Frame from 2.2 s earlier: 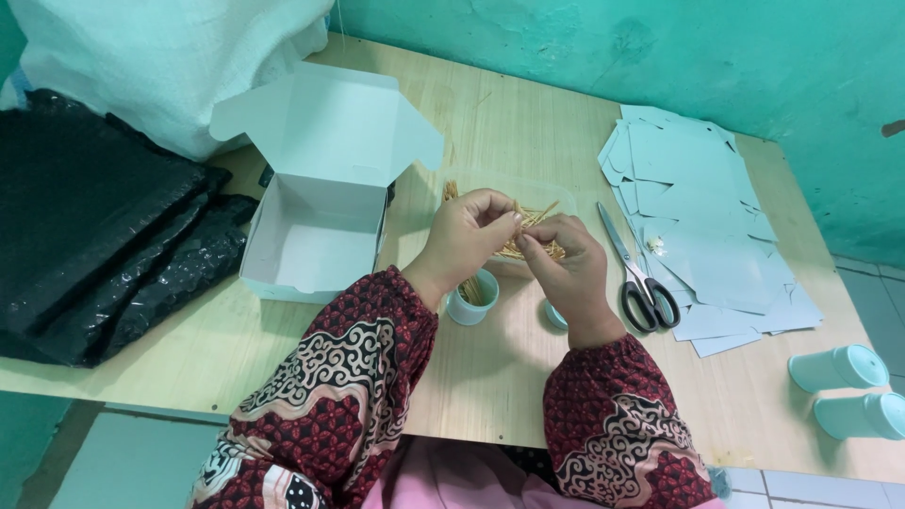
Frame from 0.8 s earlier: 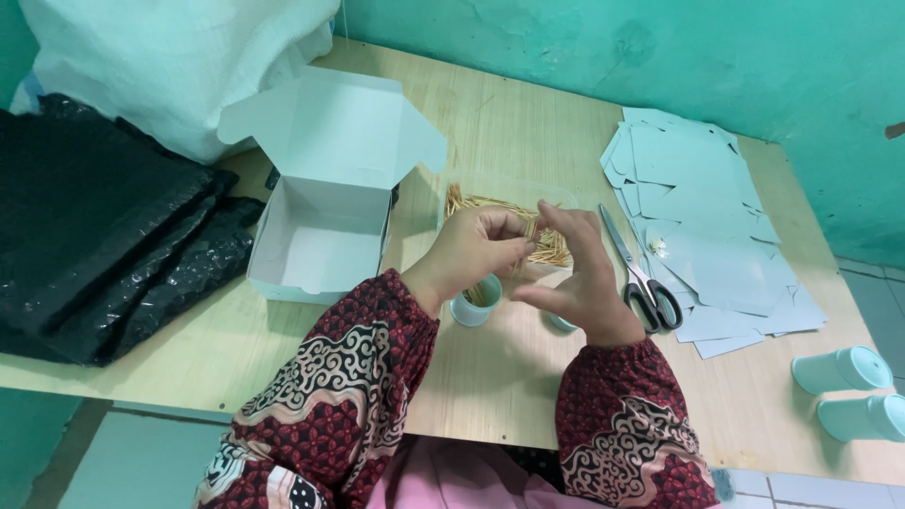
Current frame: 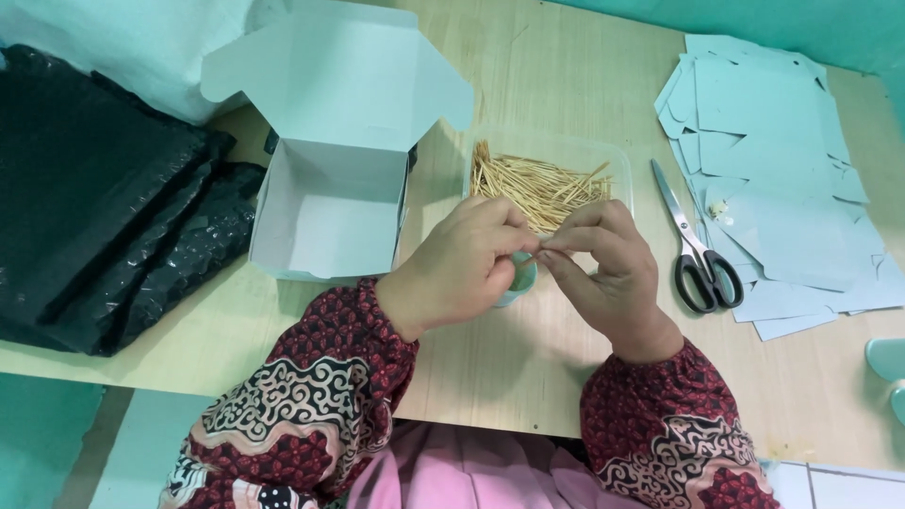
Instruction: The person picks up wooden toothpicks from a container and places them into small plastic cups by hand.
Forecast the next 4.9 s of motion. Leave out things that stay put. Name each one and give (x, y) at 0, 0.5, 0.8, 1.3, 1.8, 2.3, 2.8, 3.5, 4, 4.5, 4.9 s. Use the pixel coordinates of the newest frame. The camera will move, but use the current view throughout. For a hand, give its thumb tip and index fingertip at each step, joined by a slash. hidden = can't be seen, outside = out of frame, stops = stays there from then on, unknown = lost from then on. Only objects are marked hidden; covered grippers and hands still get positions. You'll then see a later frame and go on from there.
small bunch of wooden toothpicks: (529, 257) (518, 266) (513, 270) (505, 267) hidden hidden hidden hidden hidden hidden hidden
small bunch of wooden toothpicks: hidden hidden hidden hidden hidden hidden hidden (563, 173) (562, 197) (543, 225) (545, 234)
left hand: (506, 250)/(535, 255) (493, 260)/(529, 262) (490, 256)/(513, 268) (500, 236)/(499, 255) (500, 221)/(507, 231) (520, 169)/(526, 174) (524, 171)/(529, 182) (550, 159)/(547, 172) (557, 192)/(570, 192) (550, 229)/(553, 222) (557, 234)/(556, 227)
right hand: (540, 251)/(548, 243) (532, 256)/(540, 254) (526, 262)/(528, 260) (518, 258)/(516, 254) (550, 226)/(548, 216) (562, 179)/(558, 174) (558, 186)/(562, 184) (572, 168)/(578, 168) (545, 232)/(613, 149) (512, 267)/(552, 187) (519, 284)/(569, 188)

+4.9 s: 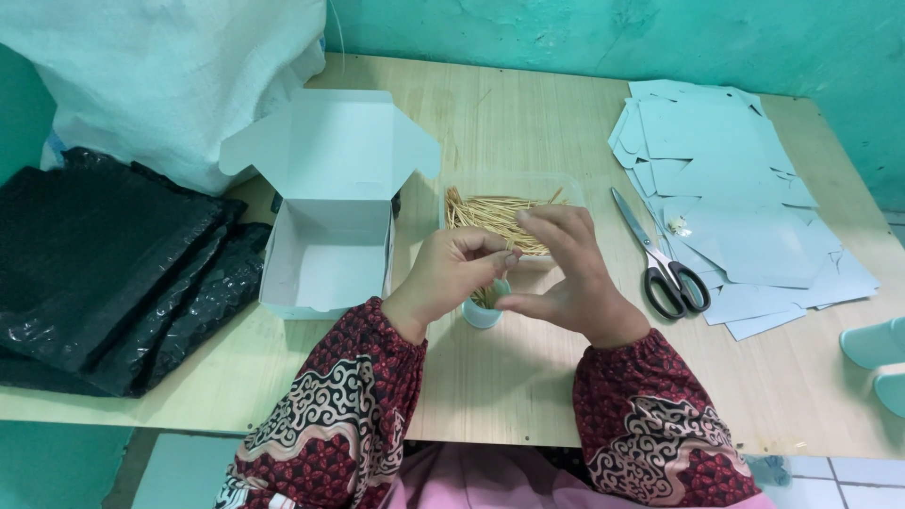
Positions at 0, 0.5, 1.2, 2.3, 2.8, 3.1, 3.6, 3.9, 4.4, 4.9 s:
small bunch of wooden toothpicks: (508, 259) (515, 266) (495, 282) (485, 288) hidden hidden hidden hidden hidden hidden
left hand: (519, 258)/(518, 253) (521, 272)/(529, 263) (476, 268)/(492, 276) (475, 253)/(481, 274) (482, 265)/(485, 287) (485, 261)/(489, 275) (491, 212)/(495, 216) stops
right hand: (490, 304)/(518, 218) (519, 262)/(523, 251) (508, 269)/(508, 267) (511, 279)/(496, 278) (533, 270)/(512, 278) (546, 241)/(529, 241) (523, 215)/(520, 209) (519, 222)/(522, 219) stops

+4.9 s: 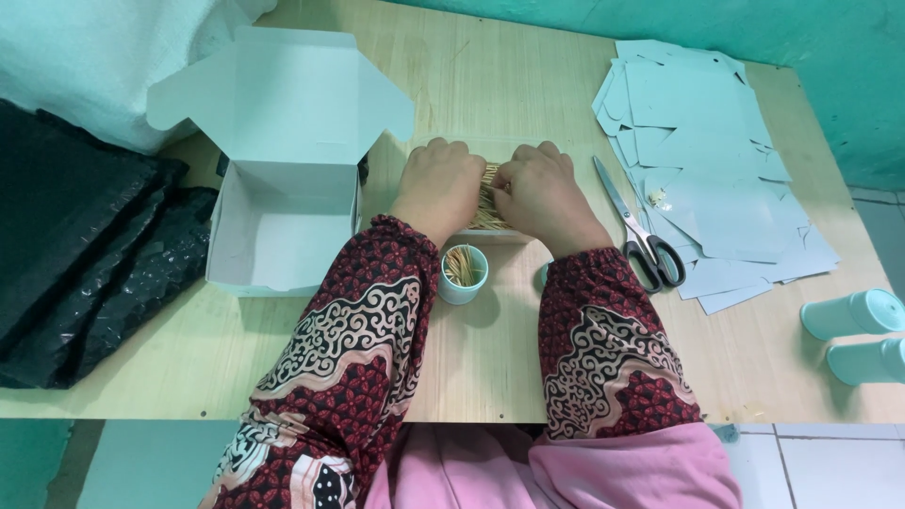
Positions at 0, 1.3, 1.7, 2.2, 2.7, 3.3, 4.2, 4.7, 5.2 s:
small bunch of wooden toothpicks: (489, 180) (485, 199) (485, 220) (494, 229) (494, 233) (502, 229) (526, 207) (496, 242) (465, 269)
left hand: (463, 185)/(466, 188) (485, 202)/(490, 194) (496, 212)/(496, 204) (509, 224)/(507, 207) (508, 228)/(504, 221) (504, 232)/(508, 229) (494, 198)/(494, 157) (494, 255)/(501, 247) (439, 264)/(462, 269)
right hand: (496, 194)/(500, 192) (495, 221)/(517, 165) (463, 267)/(504, 180) (465, 279)/(499, 186) (471, 269)/(500, 195) (508, 226)/(503, 214) (535, 202)/(532, 198) (502, 235)/(499, 233) (470, 260)/(470, 255)

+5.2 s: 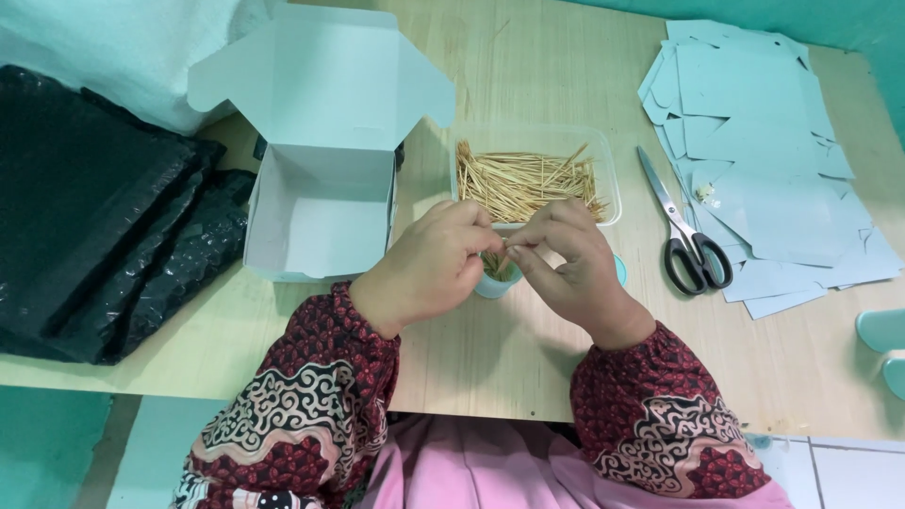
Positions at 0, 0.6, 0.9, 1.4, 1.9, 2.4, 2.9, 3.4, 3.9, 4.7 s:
left hand: (474, 250)/(497, 256) (457, 241)/(475, 250) (456, 239)/(474, 246) (465, 250)/(483, 258) (495, 208)/(513, 210) (504, 162)/(515, 158) (504, 166)/(515, 164) (508, 164)/(520, 161) (528, 157)/(527, 161) (548, 165)/(553, 161)
right hand: (507, 247)/(507, 243) (489, 255)/(490, 250) (492, 256)/(489, 254) (527, 239)/(500, 243) (567, 184)/(552, 180) (527, 179)/(534, 175) (531, 186)/(536, 180) (536, 176)/(542, 178) (547, 170)/(554, 169) (553, 197)/(603, 137)

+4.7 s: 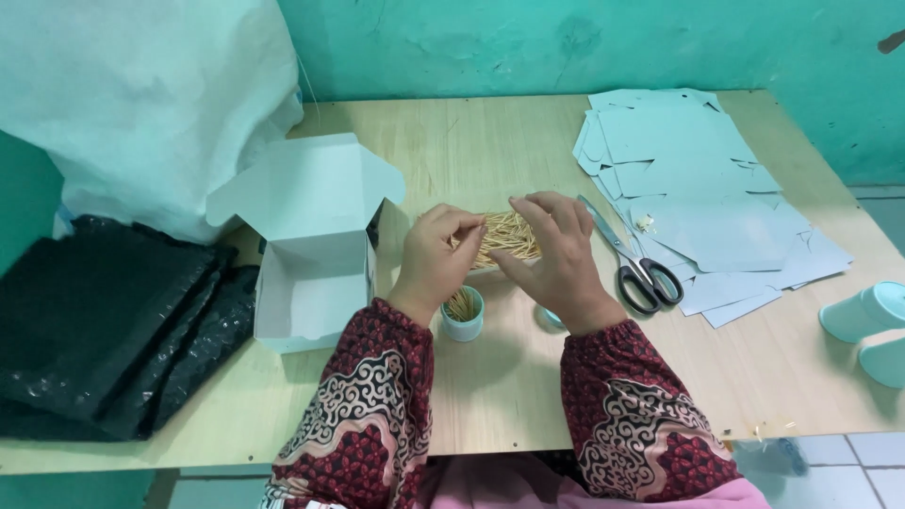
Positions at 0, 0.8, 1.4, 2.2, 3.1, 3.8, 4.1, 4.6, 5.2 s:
small bunch of wooden toothpicks: (479, 230) (484, 261) (480, 273) (477, 282) (470, 293) (463, 296) (461, 300) hidden hidden
left hand: (483, 225)/(486, 221) (493, 262)/(491, 256) (482, 278)/(481, 272) (483, 286)/(484, 289) (447, 285)/(473, 291) (442, 274)/(462, 283) (441, 273)/(460, 282) (451, 282)/(460, 298) (472, 233)/(479, 229)
right hand: (494, 249)/(513, 198) (470, 291)/(478, 227) (493, 269)/(486, 246) (487, 273)/(485, 271) (478, 281)/(475, 280) (471, 294)/(471, 289) (471, 298)/(470, 293) (503, 284)/(481, 297) (501, 233)/(495, 231)

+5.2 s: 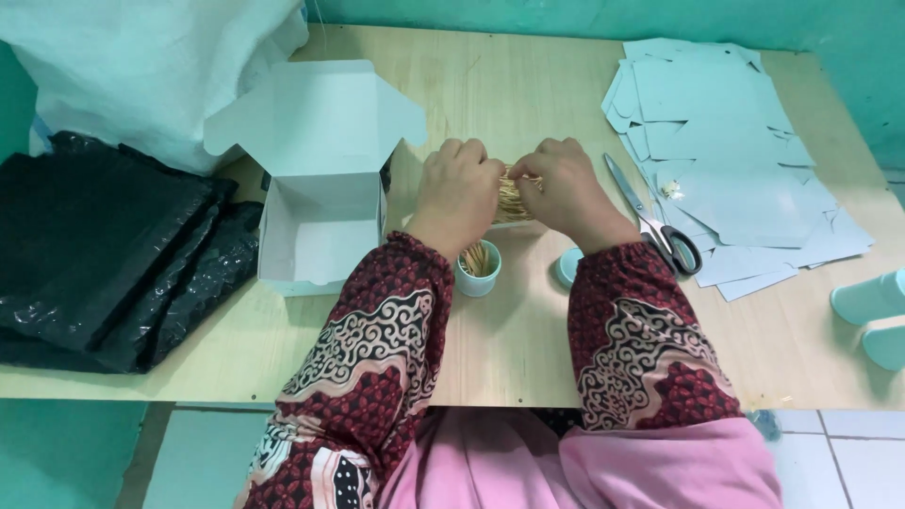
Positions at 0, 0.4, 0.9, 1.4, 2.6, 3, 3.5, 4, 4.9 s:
small bunch of wooden toothpicks: hidden hidden (502, 193) (505, 185) (508, 173) (505, 172) (528, 167) (508, 184) (517, 224)
left hand: (489, 179)/(496, 176) (491, 194)/(487, 194) (492, 194)/(491, 193) (488, 188)/(495, 177) (498, 177)/(498, 177) (499, 176)/(500, 172) (508, 169)/(514, 168) (512, 192)/(516, 188) (521, 225)/(520, 221)
right hand: (520, 182)/(513, 179) (509, 201)/(513, 198) (506, 203)/(517, 202) (516, 187)/(522, 191) (539, 166)/(531, 153) (546, 153)/(541, 138) (551, 165)/(546, 155) (512, 222)/(563, 152) (487, 265)/(520, 189)

